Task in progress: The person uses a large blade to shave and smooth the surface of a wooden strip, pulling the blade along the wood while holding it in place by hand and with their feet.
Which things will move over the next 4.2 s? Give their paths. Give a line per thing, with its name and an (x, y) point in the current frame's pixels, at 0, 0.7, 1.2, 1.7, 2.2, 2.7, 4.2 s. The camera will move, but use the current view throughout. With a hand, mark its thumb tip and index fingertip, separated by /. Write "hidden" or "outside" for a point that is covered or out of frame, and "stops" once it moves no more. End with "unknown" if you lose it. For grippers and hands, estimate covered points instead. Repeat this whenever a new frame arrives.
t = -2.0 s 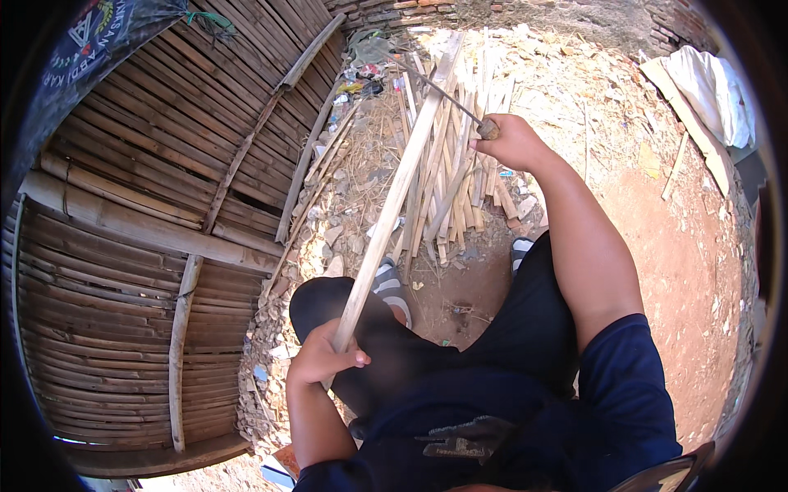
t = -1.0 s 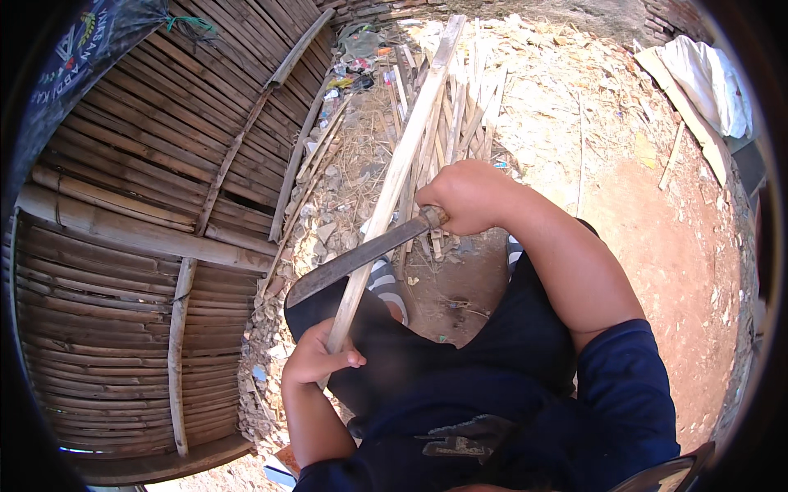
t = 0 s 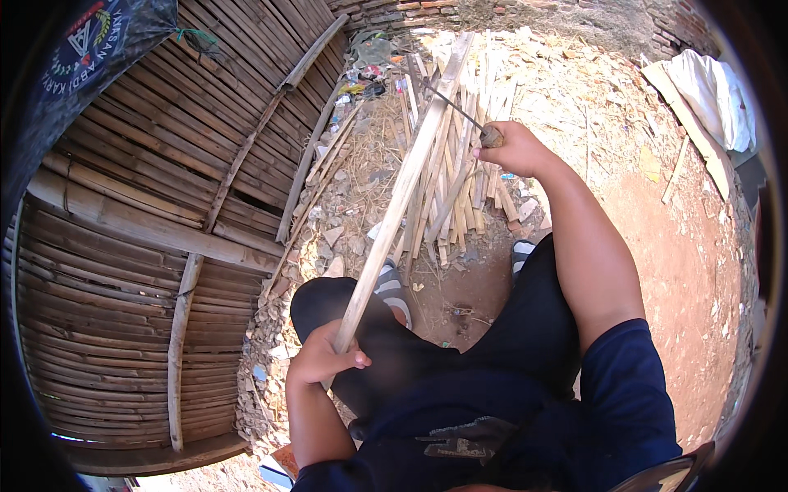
machete with wooden handle: (453, 105) (420, 109) (426, 107) (376, 236) (373, 225) (405, 123) (375, 208)
right hand: (474, 155)/(482, 144) (472, 164)/(477, 151) (474, 159)/(480, 143) (454, 221)/(448, 203) (455, 221)/(447, 204) (464, 172)/(468, 156) (454, 213)/(452, 197)

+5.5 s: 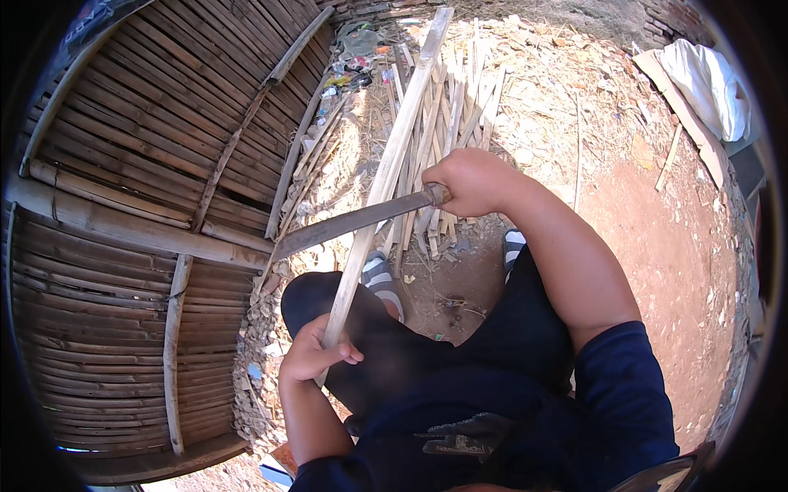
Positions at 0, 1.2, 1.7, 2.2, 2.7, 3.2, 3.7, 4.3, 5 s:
long pale wooden strip: (380, 186) (384, 188) (391, 196) (386, 193) (397, 197) (391, 190) (379, 187) stops
machete with wooden handle: (361, 218) (384, 121) (431, 86) (399, 114) (363, 244) (361, 243) (370, 144) (402, 90) (387, 115)
right hand: (445, 200)/(444, 186) (453, 162)/(457, 146) (464, 140)/(471, 129) (455, 164)/(459, 149) (446, 205)/(435, 194) (439, 213)/(438, 197) (449, 171)/(452, 156) (460, 145)/(465, 132) (457, 158)/(460, 143)

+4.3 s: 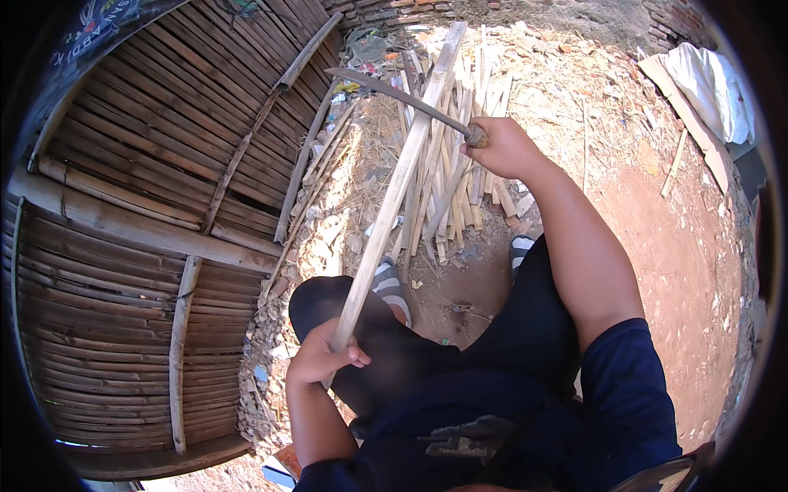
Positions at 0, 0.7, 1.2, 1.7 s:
machete with wooden handle: (409, 100) (395, 125) (423, 98) (379, 187)
right hand: (465, 154)/(470, 140) (463, 167)/(466, 152) (468, 149)/(478, 138) (455, 196)/(450, 179)

